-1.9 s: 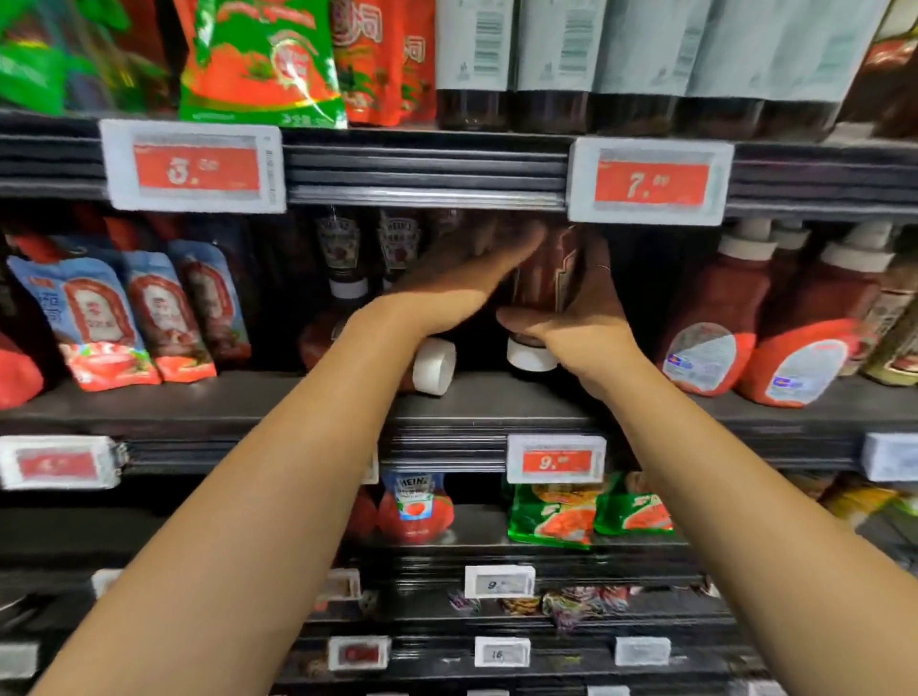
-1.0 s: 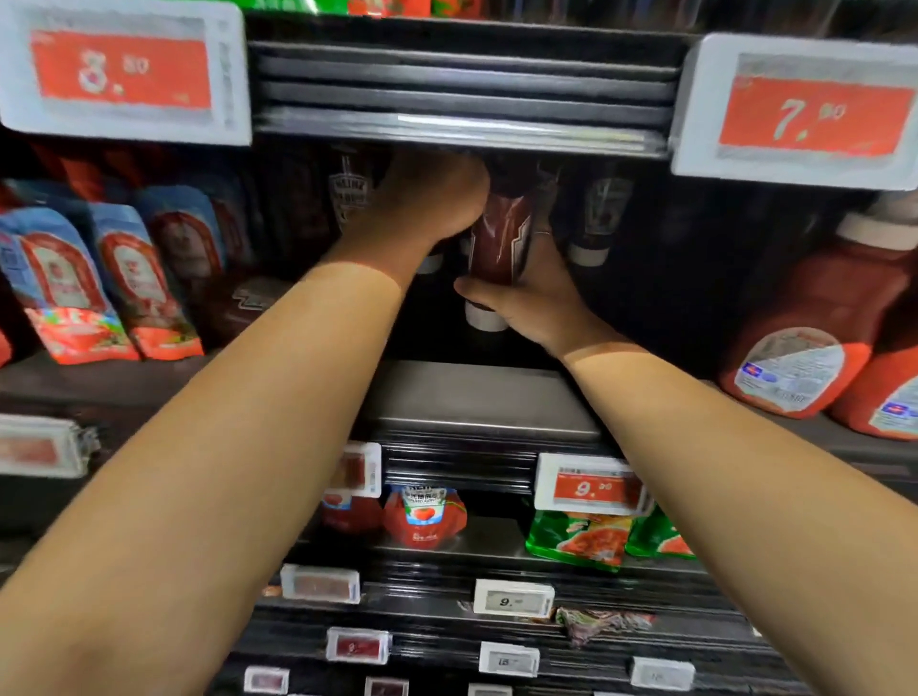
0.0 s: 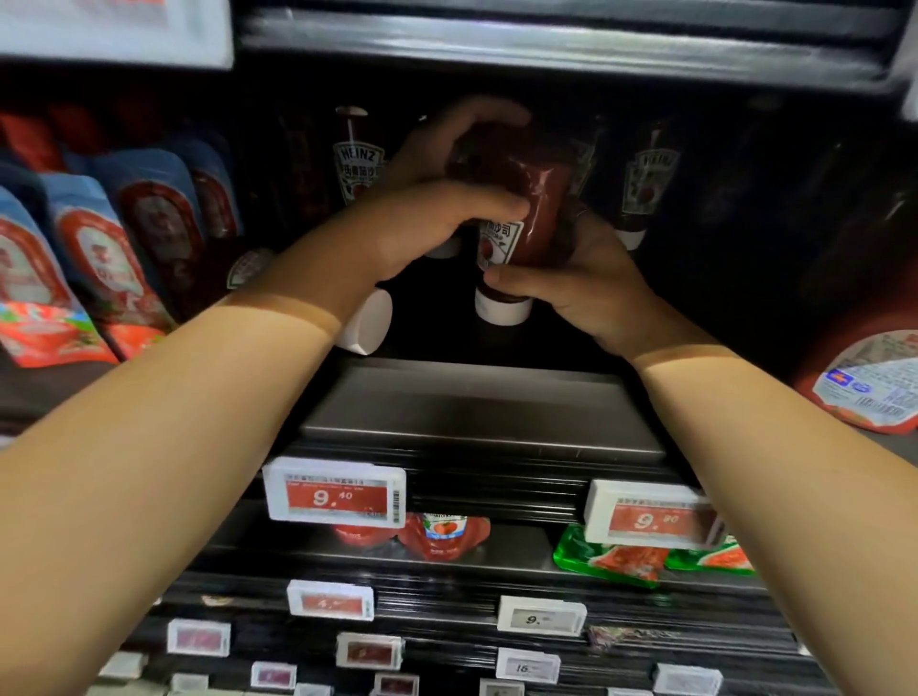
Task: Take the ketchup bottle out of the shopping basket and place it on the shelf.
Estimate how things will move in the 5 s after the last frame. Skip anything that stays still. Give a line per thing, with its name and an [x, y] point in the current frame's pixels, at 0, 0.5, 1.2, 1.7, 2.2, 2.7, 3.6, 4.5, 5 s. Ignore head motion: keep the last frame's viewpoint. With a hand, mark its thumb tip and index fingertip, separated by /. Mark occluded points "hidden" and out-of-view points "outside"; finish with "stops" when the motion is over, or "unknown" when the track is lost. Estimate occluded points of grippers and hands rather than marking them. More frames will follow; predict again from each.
Heinz ketchup bottle with white cap: [516, 230] [519, 226] [516, 193] [510, 187] stops
Heinz ketchup bottle with white cap: [287, 294] [287, 294] [287, 294] [287, 294] [375, 306] [521, 299] [550, 238] [605, 234] [612, 236]
left hand: [522, 216]/[529, 124] [496, 161]/[476, 132] [406, 163]/[375, 85] [372, 116]/[384, 112] [416, 185]/[423, 179] [475, 344]/[498, 262] [521, 235]/[507, 149] [554, 278]/[589, 228] [589, 290]/[578, 233]
right hand: [496, 285]/[509, 221] [509, 269]/[530, 209] [500, 217]/[527, 194] [358, 346]/[350, 261] [443, 353]/[423, 273] [536, 349]/[547, 255] [494, 304]/[564, 230] [589, 304]/[619, 243] [575, 268]/[598, 219]

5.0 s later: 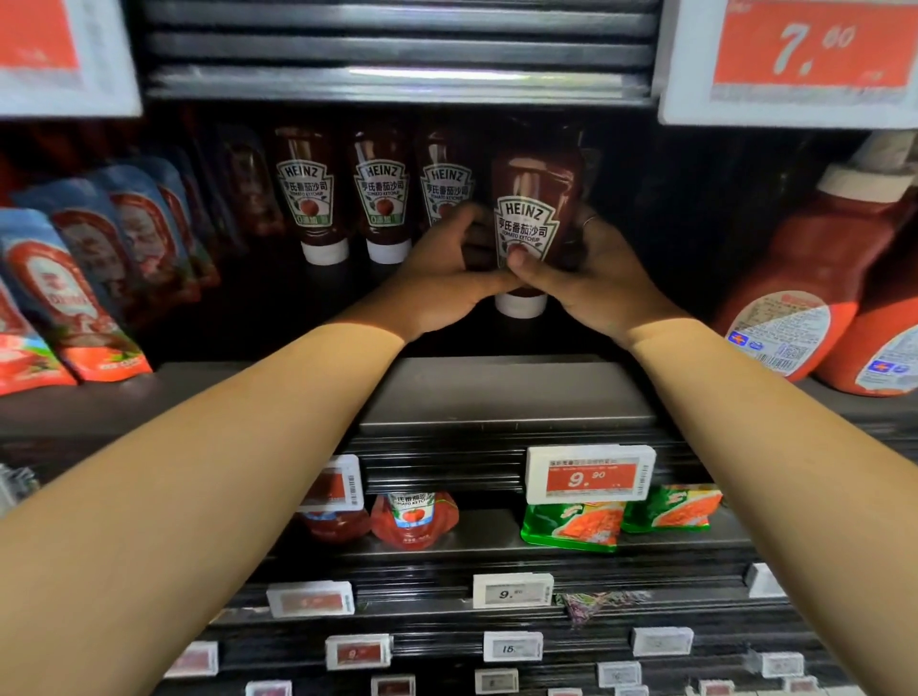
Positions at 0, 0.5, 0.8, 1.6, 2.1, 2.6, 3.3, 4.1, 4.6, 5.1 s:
Heinz ketchup bottle with white cap: [529, 230] [539, 221] [529, 210] [521, 192] [516, 191] [517, 191] [512, 197] stops
left hand: [524, 281]/[509, 230] [427, 207]/[410, 191] [409, 218]/[260, 187] [398, 223]/[273, 199] [397, 220]/[271, 197] [397, 220]/[273, 200] [367, 288]/[365, 283] outside outside outside
right hand: [508, 262]/[526, 216] [529, 245]/[548, 215] [520, 221]/[547, 197] [447, 233]/[553, 178] [446, 225]/[554, 184] [461, 224]/[553, 193] [564, 327]/[574, 306] outside outside outside

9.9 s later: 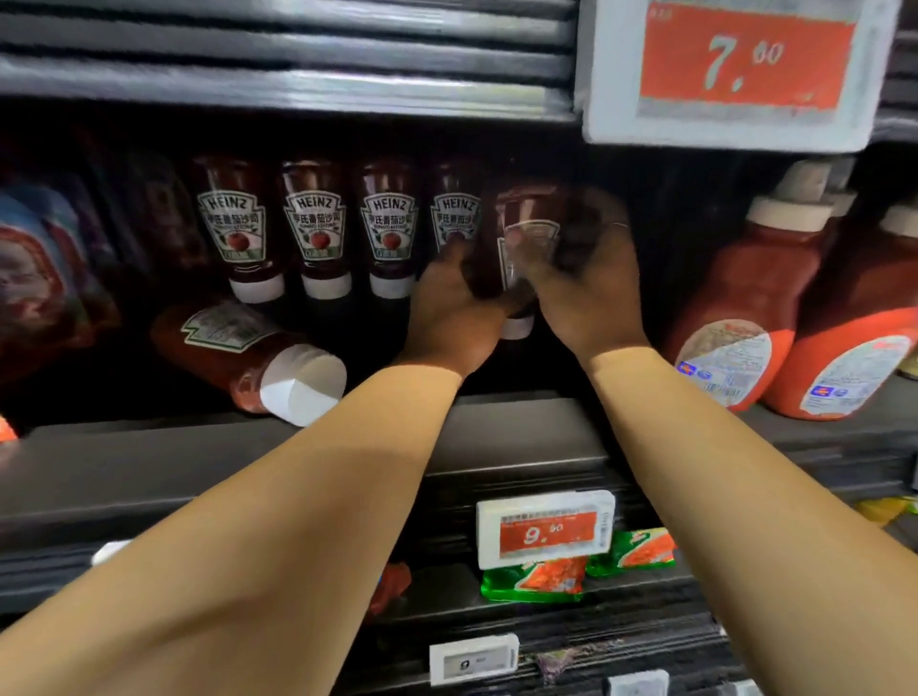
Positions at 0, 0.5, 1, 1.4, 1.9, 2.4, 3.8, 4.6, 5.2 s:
Heinz ketchup bottle with white cap: [526, 258] [517, 251] [534, 251] [551, 237] [534, 228] [531, 238] stops
Heinz ketchup bottle with white cap: [247, 357] [247, 357] [247, 357] [247, 357] [247, 357] [247, 357] [218, 263] [230, 254] [229, 256]
left hand: [529, 291]/[506, 252] [500, 286]/[494, 262] [516, 294]/[505, 248] [489, 297]/[476, 247] [501, 300]/[486, 248] [503, 298]/[505, 284] [196, 273]/[148, 216] [163, 292]/[193, 259] [200, 286]/[187, 245]
right hand: [506, 244]/[566, 208] [537, 277]/[549, 230] [532, 253]/[573, 206] [534, 251]/[586, 195] [519, 247]/[561, 202] [523, 265]/[566, 227] [178, 353]/[253, 259] [175, 326]/[240, 253] [188, 341]/[217, 253]

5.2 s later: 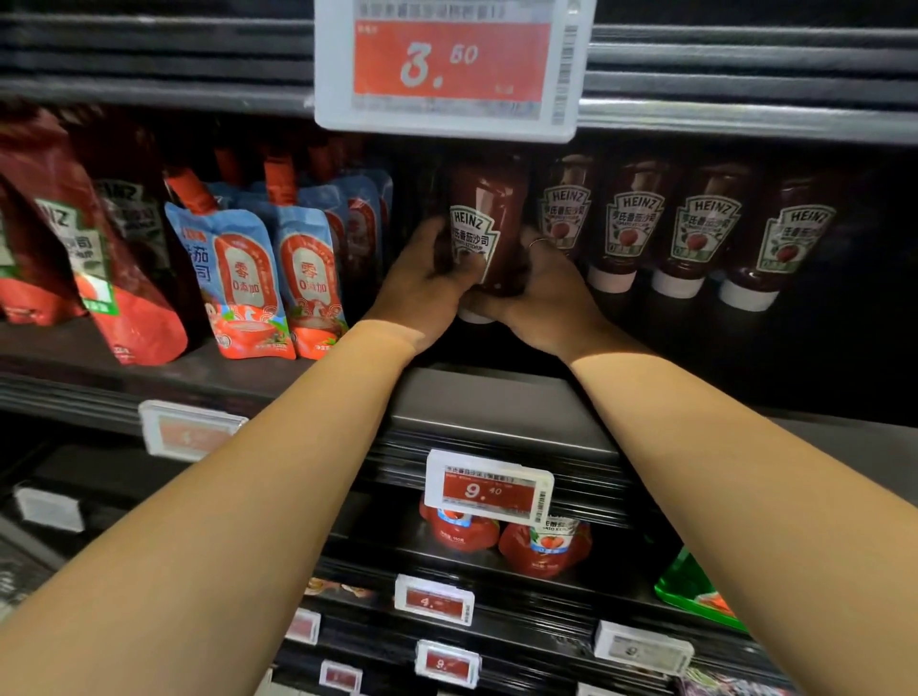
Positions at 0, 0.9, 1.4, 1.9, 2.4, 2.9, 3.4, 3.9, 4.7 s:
left hand: [473, 261]/[464, 226] [495, 264]/[462, 217] [497, 270]/[451, 236] [484, 339]/[480, 316] [402, 634]/[414, 613] outside outside outside outside
right hand: [458, 304]/[485, 234] [484, 279]/[506, 237] [538, 292]/[546, 263] [647, 390]/[658, 369] outside/[753, 669] outside outside outside outside

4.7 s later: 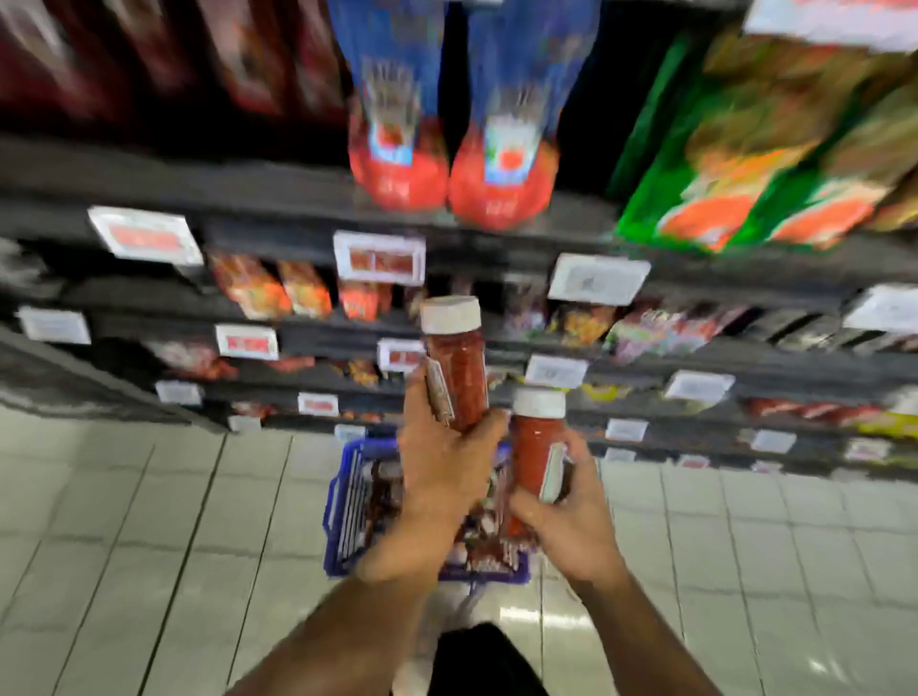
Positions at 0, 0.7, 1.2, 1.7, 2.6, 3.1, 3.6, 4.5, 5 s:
Heinz ketchup bottle with white cap: [455, 366] hidden outside outside outside outside outside outside outside
Heinz ketchup bottle with white cap: [536, 459] outside outside outside outside stops
right hand: [501, 494]/[527, 432] [571, 82]/outside outside outside outside outside outside outside outside

